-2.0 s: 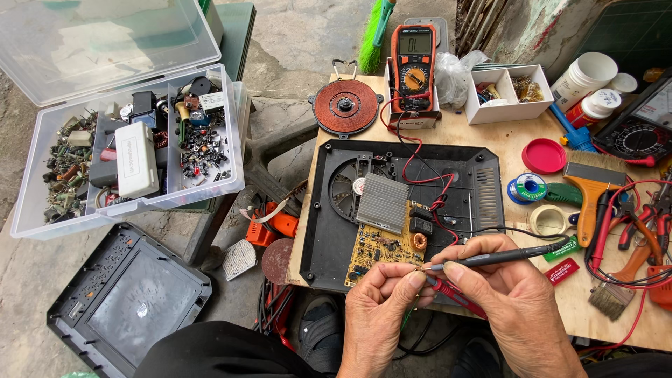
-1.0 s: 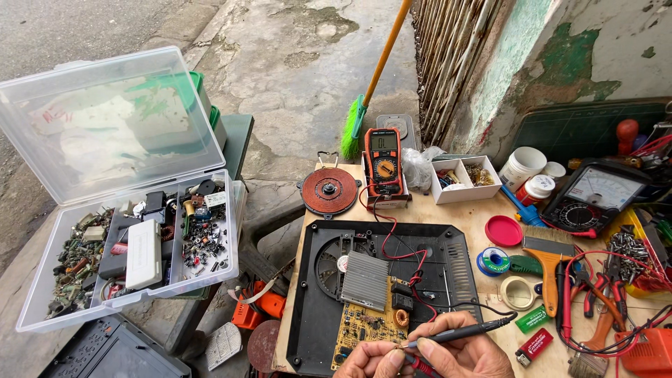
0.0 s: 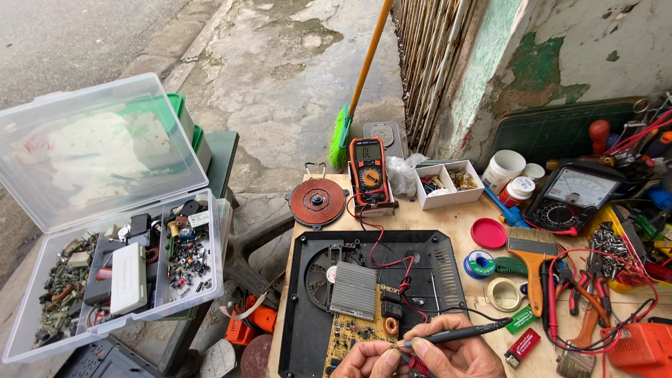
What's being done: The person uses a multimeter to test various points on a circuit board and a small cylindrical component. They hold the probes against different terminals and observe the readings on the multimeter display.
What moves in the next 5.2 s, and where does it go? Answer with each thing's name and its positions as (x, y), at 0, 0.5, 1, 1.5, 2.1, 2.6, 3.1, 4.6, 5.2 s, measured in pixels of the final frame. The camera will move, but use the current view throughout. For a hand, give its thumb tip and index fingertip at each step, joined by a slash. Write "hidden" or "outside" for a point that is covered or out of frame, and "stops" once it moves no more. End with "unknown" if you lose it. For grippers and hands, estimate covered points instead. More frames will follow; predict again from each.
black multimeter probe: (455, 334) (478, 314) (478, 239) (440, 238) (448, 243) (442, 253) (441, 250) (438, 254) (440, 260)
red multimeter probe: (419, 366) (444, 348) (443, 284) (413, 274) (409, 277) (428, 254) (429, 252) (425, 258) (424, 263)
small component with green wire leads: (397, 348) (417, 320) (412, 247) (388, 248) (378, 252) (382, 245) (405, 258) (408, 277) (410, 282)
left hand: (397, 350)/(397, 347) (412, 322)/(411, 321) (410, 251)/(409, 253) (385, 251)/(386, 254) (374, 247)/(374, 250) (380, 244)/(382, 245) (405, 257)/(405, 263) (407, 273)/(405, 279) (408, 278)/(403, 282)
right hand: (418, 342)/(421, 335) (440, 317)/(443, 309) (437, 243)/(442, 237) (409, 245)/(413, 238) (428, 245)/(414, 253) (417, 262)/(409, 263) (412, 263)/(406, 256) (412, 268)/(404, 268) (416, 276)/(411, 277)

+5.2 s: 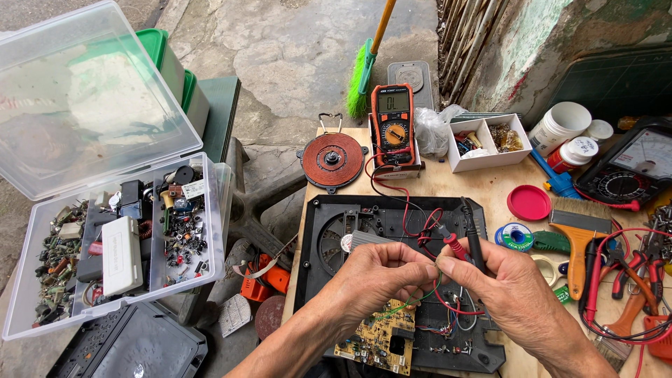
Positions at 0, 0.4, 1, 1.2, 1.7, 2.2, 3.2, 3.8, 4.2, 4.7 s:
black multimeter probe: (475, 246) (472, 248) (474, 242) (479, 238) (463, 255) (459, 259) (469, 250) (496, 235) stops
red multimeter probe: (455, 247) (454, 252) (456, 246) (459, 242) (446, 262) (440, 264) (453, 279) (453, 289) stops
small component with green wire leads: (437, 271) (436, 274) (438, 267) (438, 262) (417, 244) (420, 244) (422, 244) stops
left hand: (437, 271)/(429, 273) (434, 277)/(429, 281) (435, 270)/(434, 276) (431, 263)/(431, 265) (414, 241)/(413, 241) (418, 246)/(416, 243) (421, 244)/(417, 244) (420, 252)/(417, 251) stops
right hand: (445, 263)/(437, 260) (444, 268)/(438, 270) (445, 263)/(438, 266) (446, 252)/(441, 267) (440, 261)/(441, 292) (434, 264)/(442, 303) (457, 250)/(430, 269) (491, 227)/(467, 230) (457, 241)/(457, 232) (457, 242)/(459, 234)

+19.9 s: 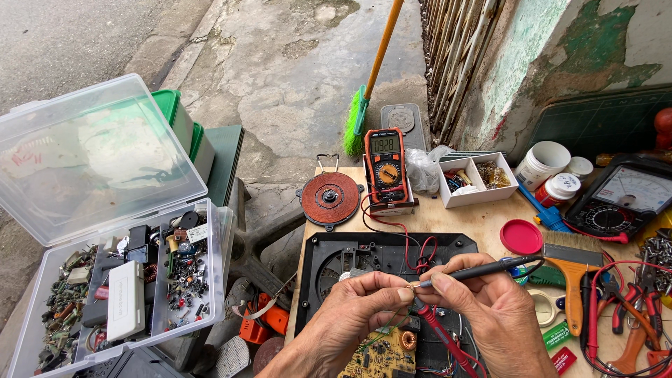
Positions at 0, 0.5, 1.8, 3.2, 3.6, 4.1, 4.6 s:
black multimeter probe: (480, 270) (479, 269) (480, 270) (426, 283) (438, 280) (438, 279) (442, 271)
small component with green wire leads: (412, 287) (412, 287) (412, 285) (402, 280) (404, 275) (406, 274) (410, 276)
left hand: (409, 296)/(409, 293) (409, 295)/(409, 294) (410, 294)/(408, 292) (397, 276)/(397, 276) (400, 278)/(404, 272) (400, 277)/(403, 276) (408, 281)/(409, 276)
right hand: (441, 280)/(440, 276) (440, 279)/(441, 276) (439, 280)/(442, 274) (417, 297)/(408, 281) (422, 294)/(419, 284) (432, 290)/(422, 286) (432, 278)/(425, 279)

